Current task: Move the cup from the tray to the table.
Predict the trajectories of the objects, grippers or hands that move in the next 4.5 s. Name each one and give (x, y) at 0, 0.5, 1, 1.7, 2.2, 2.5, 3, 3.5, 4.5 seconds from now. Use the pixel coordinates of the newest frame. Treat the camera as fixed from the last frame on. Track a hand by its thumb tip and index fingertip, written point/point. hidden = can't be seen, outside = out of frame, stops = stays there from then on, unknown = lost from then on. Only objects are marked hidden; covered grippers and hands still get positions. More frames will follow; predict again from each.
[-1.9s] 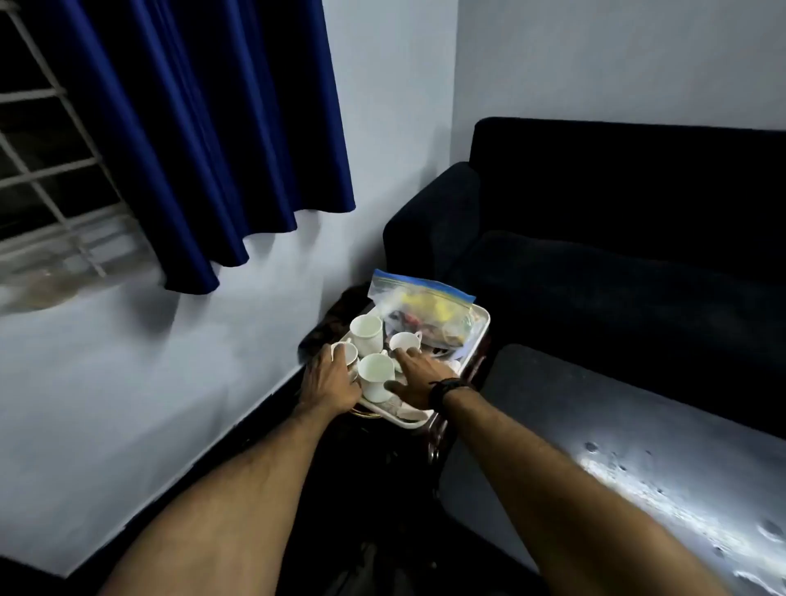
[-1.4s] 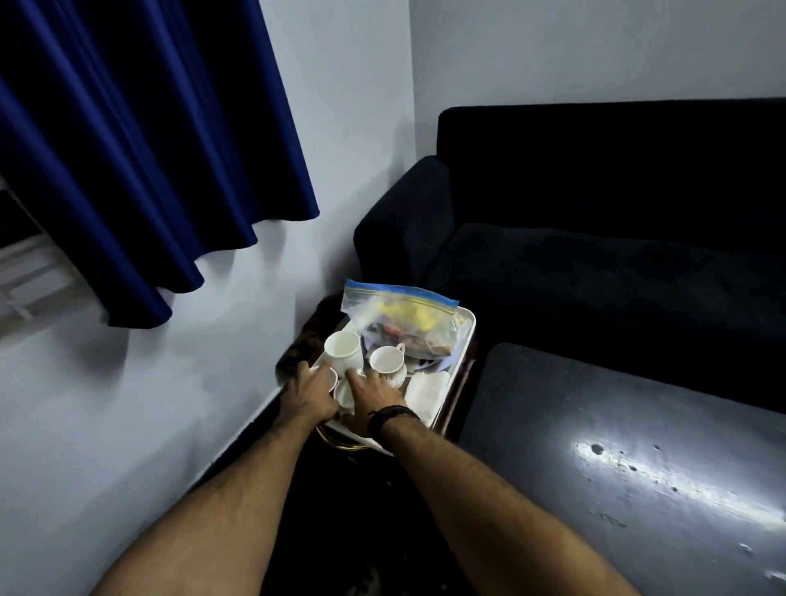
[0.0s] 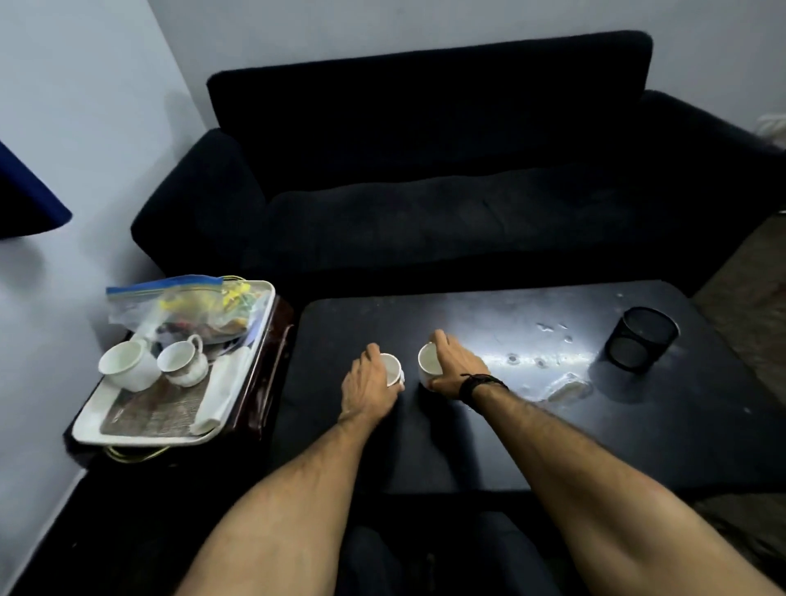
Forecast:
plain white mug: (129, 365) (129, 365) (129, 365) (129, 365) (134, 358) (145, 361) (131, 346) (293, 295) (390, 324)
small patterned white cup: (183, 362) (183, 362) (183, 362) (183, 362) (177, 360) (176, 366) (187, 335) (385, 278) (421, 325)
left hand: (404, 378)/(377, 354) (407, 375)/(385, 347) (406, 384)/(373, 350) (204, 384)/(191, 356) (133, 368)/(96, 340) (147, 371)/(133, 341) (139, 359)/(98, 325) (297, 312)/(279, 279) (404, 335)/(383, 306)
right hand: (425, 376)/(435, 346) (430, 380)/(429, 350) (432, 388)/(426, 345) (272, 389)/(262, 359) (168, 380)/(166, 338) (172, 372)/(167, 351) (174, 360)/(167, 321) (369, 287)/(378, 259) (415, 333)/(412, 309)

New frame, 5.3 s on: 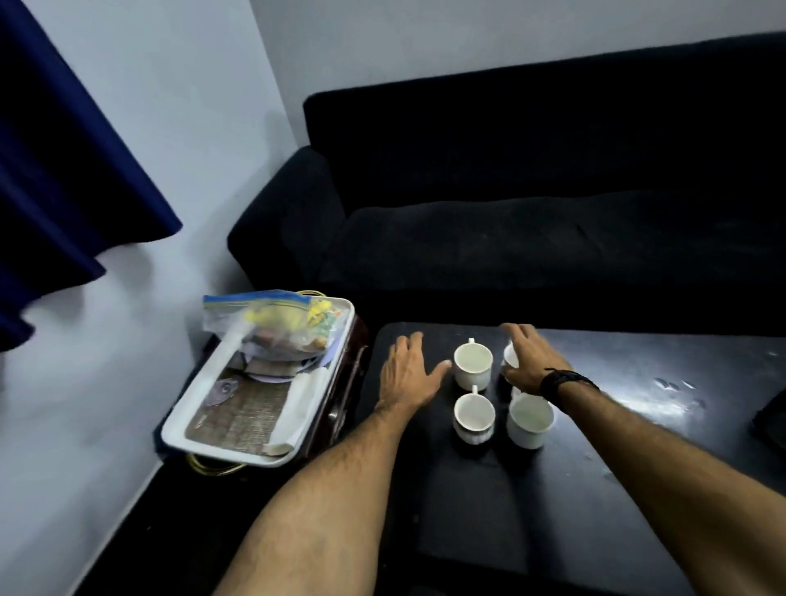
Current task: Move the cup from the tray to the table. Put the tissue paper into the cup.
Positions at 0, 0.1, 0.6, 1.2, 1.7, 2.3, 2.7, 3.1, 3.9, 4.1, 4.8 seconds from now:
folded white tissue paper: (296, 412) (296, 412) (296, 412) (288, 397) (290, 394) (282, 385) (292, 360) (440, 336) outside outside outside
clear zip bag with blue seal: (270, 321) (270, 321) (270, 321) (256, 311) (264, 288) (371, 339) (396, 376) (389, 372) stops
yellow soya chunks packet: (280, 316) (280, 316) (280, 316) (267, 309) (285, 311) (386, 356) (404, 375) stops
left hand: (448, 360)/(417, 334) (416, 365)/(385, 340) (327, 425)/(297, 397) (315, 424)/(300, 399) (314, 417)/(305, 402) (288, 406)/(286, 403) (299, 387)/(291, 365) (435, 366)/(418, 321) (751, 512)/(702, 441) (752, 517)/(711, 446) (697, 496)/(669, 444)
right hand: (503, 371)/(502, 329) (481, 373)/(481, 332) (332, 379)/(346, 338) (291, 320)/(281, 325) (306, 232)/(294, 243) (406, 290)/(397, 294) (438, 342)/(444, 334) (440, 315)/(439, 347) outside outside outside

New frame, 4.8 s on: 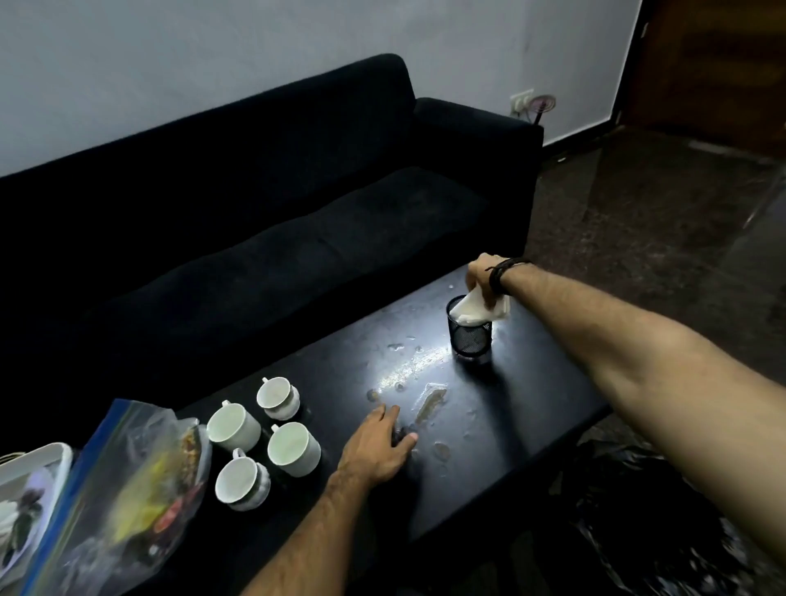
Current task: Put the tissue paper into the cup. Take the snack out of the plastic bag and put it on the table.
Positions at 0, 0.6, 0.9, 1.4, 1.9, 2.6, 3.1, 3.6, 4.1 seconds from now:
folded white tissue paper: (479, 307) (477, 305) (469, 309) (466, 320) (455, 340) stops
clear zip bag with blue seal: (119, 498) (119, 498) (119, 498) (119, 498) (119, 498) (119, 498) (169, 478) (150, 483) (144, 531)
yellow soya chunks packet: (141, 498) (141, 498) (141, 498) (141, 498) (141, 498) (141, 498) (156, 499) (145, 526) (133, 559)
left hand: (415, 432)/(395, 400) (420, 436)/(397, 411) (420, 437)/(400, 413) (418, 463)/(402, 414) (374, 465)/(358, 434) (2, 563)/outside (102, 538)/(92, 567) (85, 563)/(72, 587) outside
right hand: (482, 309)/(468, 289) (482, 288)/(470, 286) (470, 299)/(472, 278) (467, 326)/(472, 281) (421, 323)/(420, 263) (112, 529)/(56, 494) (127, 513)/(82, 496) (91, 527)/(107, 510) (97, 561)/(130, 520)

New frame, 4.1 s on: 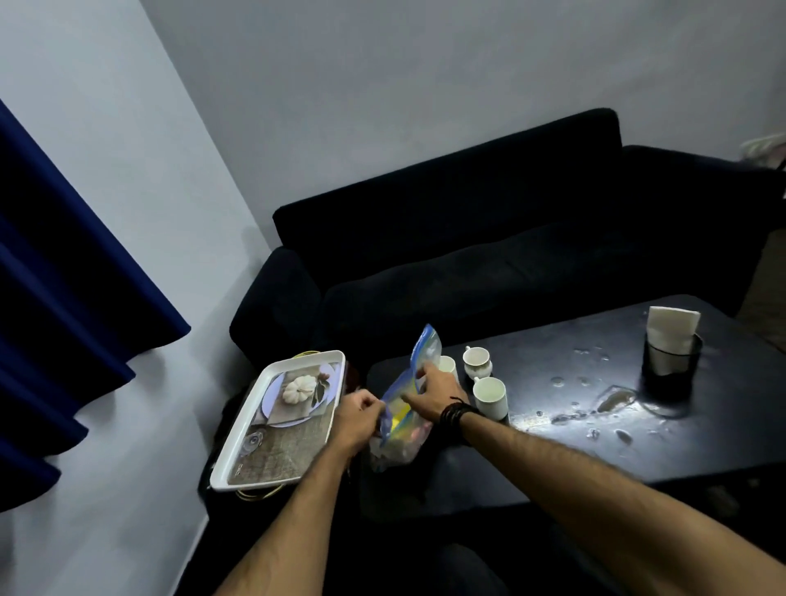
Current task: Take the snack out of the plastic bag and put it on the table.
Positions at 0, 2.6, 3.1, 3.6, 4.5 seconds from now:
clear zip bag with blue seal: (405, 403) (418, 437) (388, 406) (389, 412) (356, 416)
yellow soya chunks packet: (399, 415) hidden (387, 389) (381, 397) (361, 384)
left hand: (379, 409)/(382, 415) (368, 435)/(375, 441) (313, 408)/(319, 413) (333, 408)/(335, 420) (294, 421)/(284, 437)

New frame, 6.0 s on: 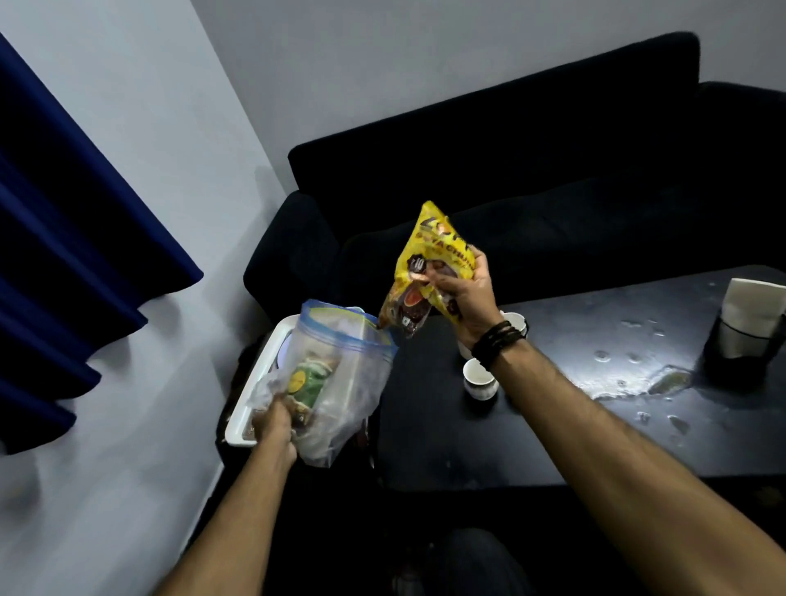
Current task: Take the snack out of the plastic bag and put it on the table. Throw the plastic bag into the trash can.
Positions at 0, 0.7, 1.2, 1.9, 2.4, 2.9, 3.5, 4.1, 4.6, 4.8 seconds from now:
clear zip bag with blue seal: (325, 381) (331, 394) (351, 388) (348, 387) (323, 385) (357, 360) (670, 323) outside outside outside
yellow soya chunks packet: (436, 256) (445, 382) (485, 423) stops
orange and brown snack packet: (404, 307) (420, 411) stops
green snack packet: (308, 385) (302, 396) (323, 387) (392, 341) (436, 354) (429, 358) (420, 362) stops
left hand: (294, 395)/(296, 401) (276, 397)/(283, 411) (298, 385)/(305, 398) (298, 382)/(308, 393) (261, 400)/(279, 409) (326, 361)/(347, 370) (600, 353)/(590, 347) outside outside outside
right hand: (426, 276)/(452, 249) (440, 403)/(454, 375) (450, 339)/(461, 335) (384, 340)/(397, 332) (425, 355)/(456, 349) (379, 348)/(407, 311) (658, 331)/(648, 321) outside outside outside

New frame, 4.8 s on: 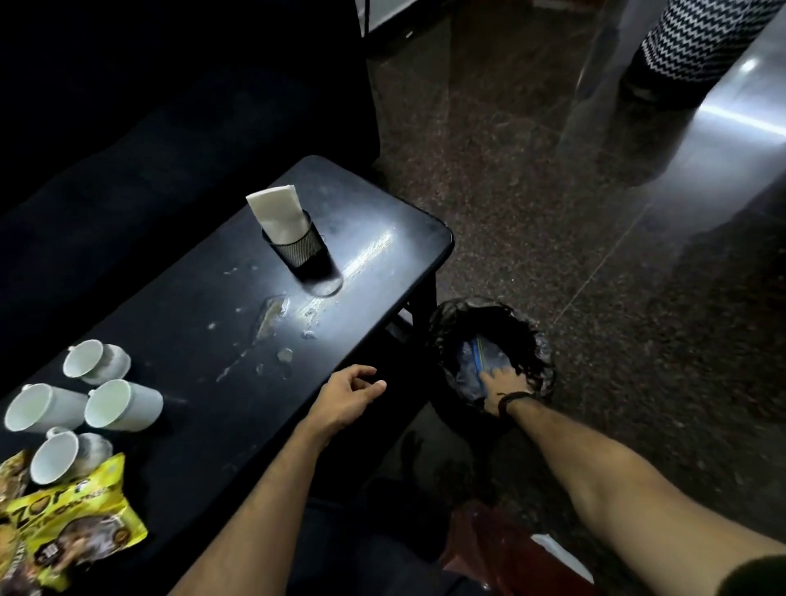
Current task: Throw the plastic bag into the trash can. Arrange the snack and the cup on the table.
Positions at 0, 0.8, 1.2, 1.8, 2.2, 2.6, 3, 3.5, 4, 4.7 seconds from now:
clear zip bag with blue seal: (483, 366) (468, 427) hidden hidden hidden hidden hidden hidden hidden hidden
yellow soya chunks packet: (76, 522) (76, 522) (76, 522) (16, 552) (48, 568) (49, 571) (32, 552) outside (18, 564) (18, 564)
orange and brown snack packet: (12, 562) (12, 562) (12, 562) outside outside outside outside outside outside outside
green snack packet: (12, 474) (12, 474) (12, 474) (12, 474) outside outside outside outside outside outside
left hand: (384, 382)/(378, 373) (223, 399)/(216, 383) outside outside (8, 589)/outside (7, 581)/outside outside outside outside outside
right hand: (488, 400)/(486, 370) (359, 348)/(340, 324) (122, 476)/(95, 462) outside/(14, 580) outside outside (21, 594)/(12, 538) outside outside outside

